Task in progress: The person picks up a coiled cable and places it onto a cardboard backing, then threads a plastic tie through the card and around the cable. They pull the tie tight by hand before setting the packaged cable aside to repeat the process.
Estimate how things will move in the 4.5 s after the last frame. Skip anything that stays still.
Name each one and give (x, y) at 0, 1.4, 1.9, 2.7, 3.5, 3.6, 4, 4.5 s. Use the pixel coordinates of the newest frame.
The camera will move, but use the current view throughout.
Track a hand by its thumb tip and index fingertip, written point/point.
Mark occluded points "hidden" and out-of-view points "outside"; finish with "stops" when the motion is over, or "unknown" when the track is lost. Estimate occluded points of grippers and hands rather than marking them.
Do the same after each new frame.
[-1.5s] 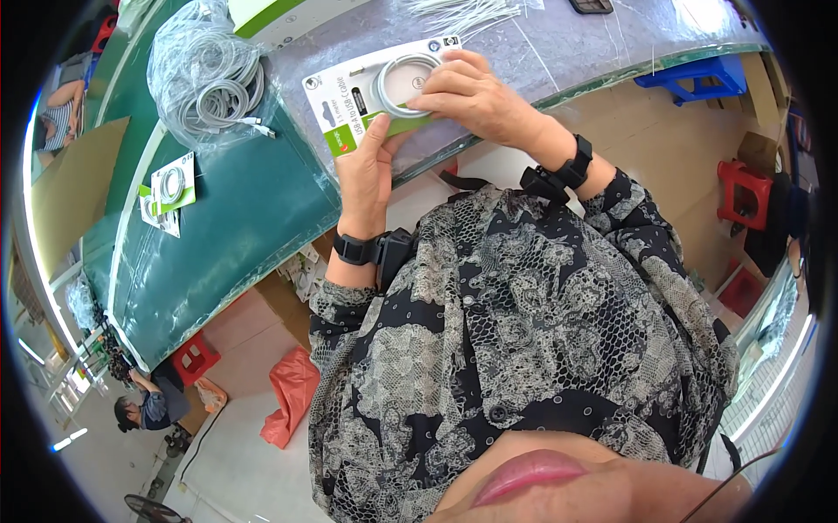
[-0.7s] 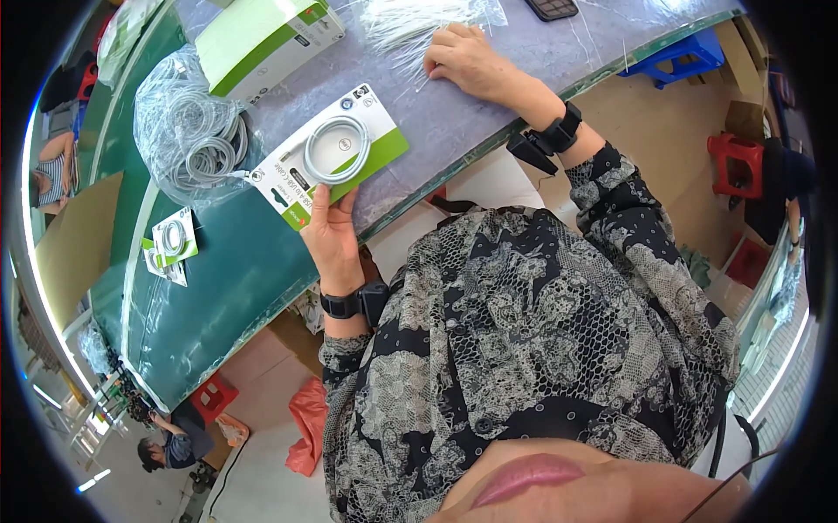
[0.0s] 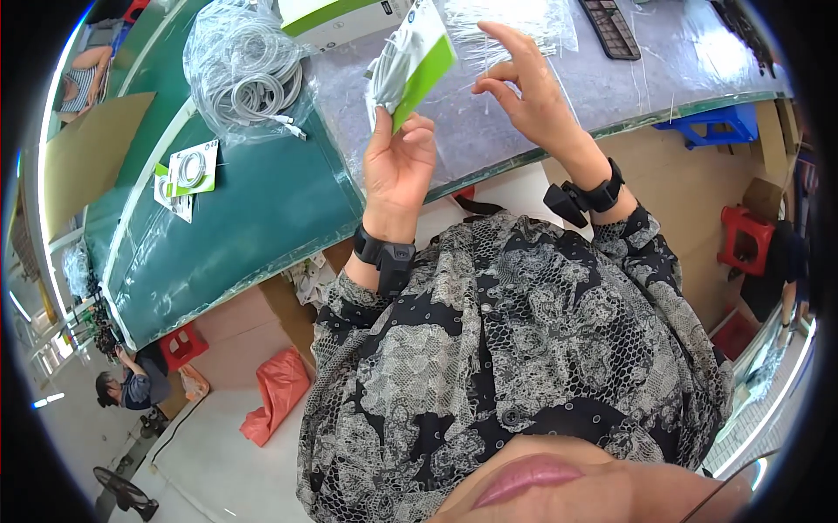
green and white backing card with coiled white cable: (410, 63) (339, 80) (417, 70) (421, 90) (437, 82) (436, 77) (494, 123) (517, 143)
white plastic zip tie: (471, 86) hidden (393, 126) (448, 108) (461, 123) (460, 115) (452, 81) hidden
left hand: (378, 110)/(392, 98) (364, 118)/(367, 110) (381, 115)/(409, 90) (416, 125)/(415, 98) (427, 122)/(429, 101) (428, 121)/(426, 101) (463, 138)/(454, 110) (488, 153)/(478, 121)

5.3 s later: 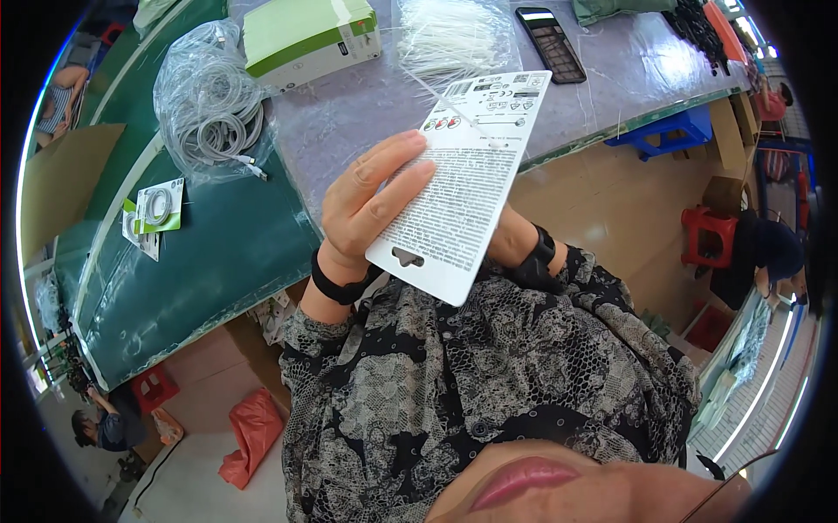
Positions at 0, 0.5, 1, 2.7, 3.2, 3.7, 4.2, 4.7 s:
green and white backing card with coiled white cable: (463, 180) (388, 114) (382, 106) (407, 136) (455, 186) (459, 185) (471, 193) (473, 188)
white plastic zip tie: hidden (432, 138) (413, 129) hidden hidden hidden hidden hidden
left hand: (427, 190)/(429, 165) (374, 155)/(373, 131) (366, 148)/(369, 125) (394, 175)/(380, 155) (438, 201)/(425, 171) (440, 201)/(430, 172) (449, 208)/(445, 180) (449, 201)/(447, 184)
right hand: (468, 174)/(459, 150) (460, 148)/(469, 121) (449, 147)/(433, 121) (450, 159)/(438, 136) (464, 168)/(470, 153) (460, 172)/(469, 151) (456, 189)/(467, 160) (456, 198)/(462, 160)

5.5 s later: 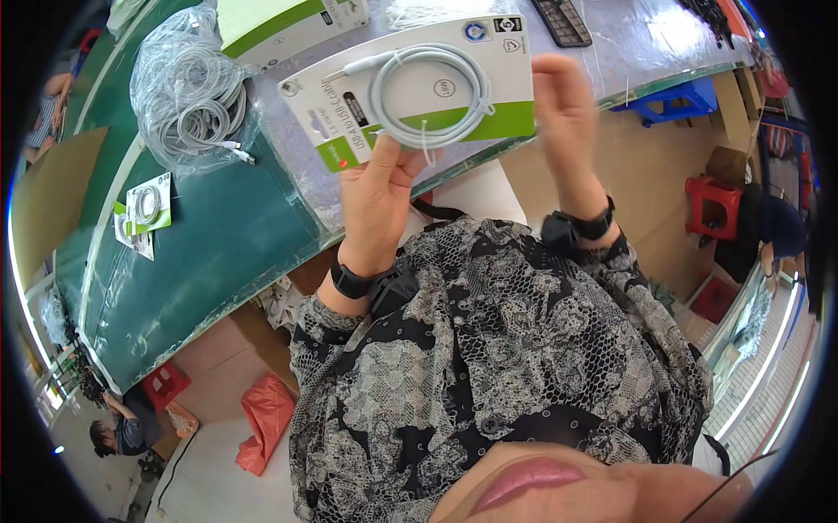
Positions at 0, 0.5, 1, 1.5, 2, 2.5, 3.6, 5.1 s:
green and white backing card with coiled white cable: (412, 94) (432, 85) (406, 82) (422, 85) (397, 87) (395, 82) (400, 108) (410, 91)
white plastic zip tie: (426, 139) (445, 120) (432, 106) (445, 110) (427, 108) (421, 107) (430, 133) (431, 121)
left hand: (382, 139)/(391, 114) (402, 124)/(415, 104) (381, 119)/(396, 98) (394, 124)/(403, 103) (378, 122)/(389, 102) (431, 130)/(390, 90) (415, 136)/(406, 113) (390, 118)/(390, 106)
right hand: (530, 104)/(523, 75) (448, 117)/(439, 101) (443, 122)/(437, 109) (451, 121)/(443, 94) (482, 84)/(518, 16) (440, 72)/(494, 13) (528, 41)/(528, 18) (426, 119)/(413, 96)

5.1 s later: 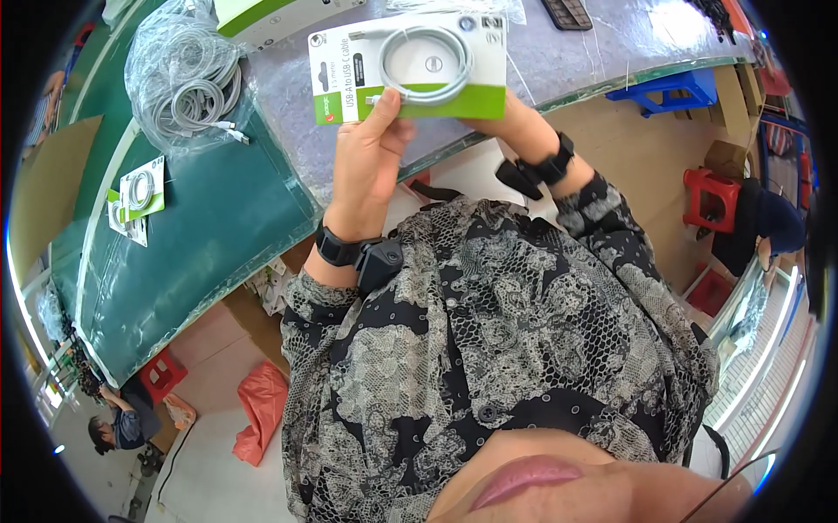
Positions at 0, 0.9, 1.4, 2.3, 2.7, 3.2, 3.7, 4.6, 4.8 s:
green and white backing card with coiled white cable: (409, 68) (354, 38) (360, 157) (321, 113) (333, 72) (337, 61) (355, 61) (379, 59) (367, 61)
white plastic zip tie: hidden hidden hidden (446, 46) (430, 56) (386, 93) (385, 93) (413, 117) (419, 122)
left hand: (388, 93)/(388, 82) (381, 85)/(374, 68) (387, 133)/(376, 121) (351, 145)/(334, 125) (339, 106)/(366, 87) (342, 100)/(366, 93) (357, 104)/(381, 92) (368, 98)/(381, 77) (378, 94)/(372, 68)
right hand: (424, 96)/(411, 73) (406, 63)/(410, 45) (376, 120)/(396, 93) (464, 40)/(465, 34) (451, 63)/(447, 46) (417, 89)/(422, 81) (408, 91)/(410, 85) (448, 72)/(443, 61) (457, 102)/(446, 94)

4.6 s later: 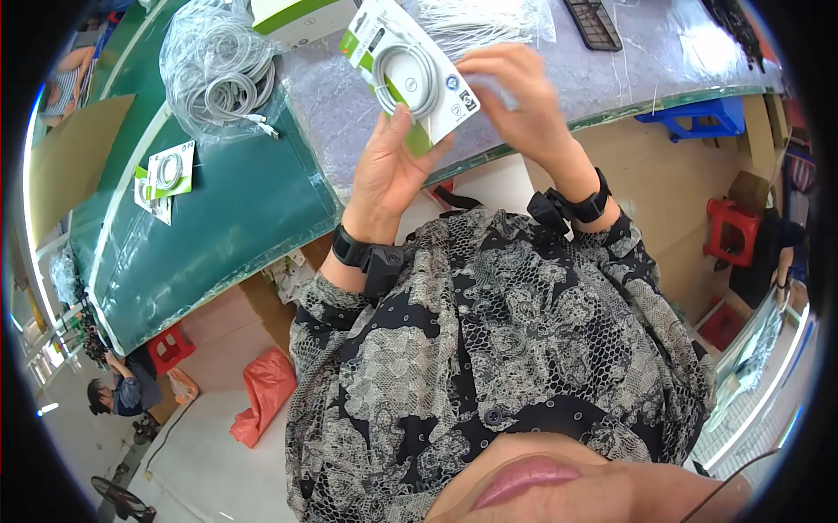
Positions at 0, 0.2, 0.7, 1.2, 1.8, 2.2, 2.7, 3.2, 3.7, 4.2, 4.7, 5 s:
green and white backing card with coiled white cable: (409, 68) (396, 69) (498, 115) (531, 168) (553, 199) (540, 198) (411, 54) (411, 55) (415, 61) stops
white plastic zip tie: (436, 128) (441, 134) (404, 87) hidden hidden hidden (453, 115) (440, 115) (439, 114) (440, 116) stops
left hand: (395, 105)/(410, 85) (404, 102)/(401, 76) (437, 124)/(424, 103) (442, 129)/(435, 108) (455, 152)/(461, 131) (451, 157)/(458, 135) (429, 126)/(409, 99) (433, 126)/(409, 98) unknown
right hand: (473, 86)/(469, 75) (479, 117)/(468, 109) (469, 117)/(460, 105) (484, 134)/(483, 106) (522, 177)/(519, 147) (546, 201)/(532, 177) (476, 122)/(477, 106) (466, 115)/(462, 106) (465, 118)/(461, 110) (464, 120)/(460, 112) stops

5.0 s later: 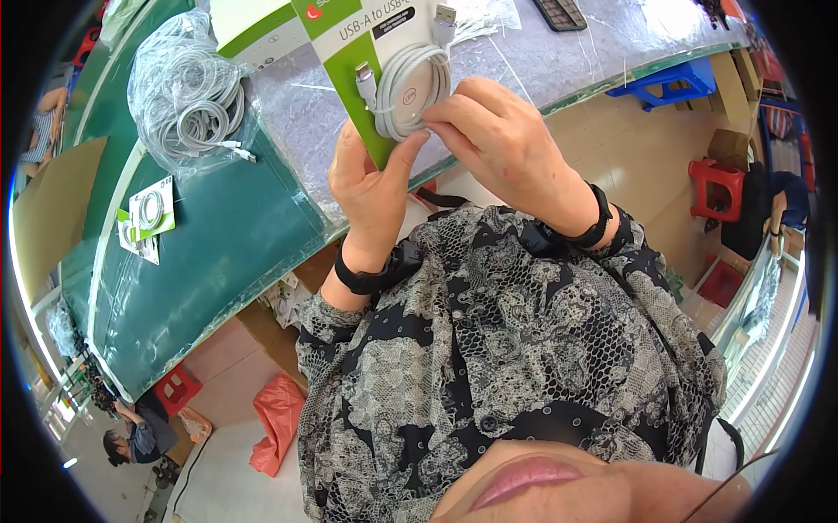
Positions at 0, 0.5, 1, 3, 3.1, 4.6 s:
green and white backing card with coiled white cable: (386, 68) (518, 139) (366, 62) (412, 65) (410, 68) (385, 68)
white plastic zip tie: (418, 122) (424, 127) (431, 132) (412, 124) (413, 124) (402, 126)
left hand: (419, 133)/(386, 108) (417, 138)/(410, 119) (396, 124)/(378, 93) (417, 136)/(391, 117) (417, 137)/(391, 117) (380, 115)/(374, 91)
right hand: (442, 122)/(440, 115) (460, 132)/(455, 103) (443, 141)/(446, 132) (433, 125)/(430, 112) (433, 125)/(430, 112) (426, 131)/(411, 104)

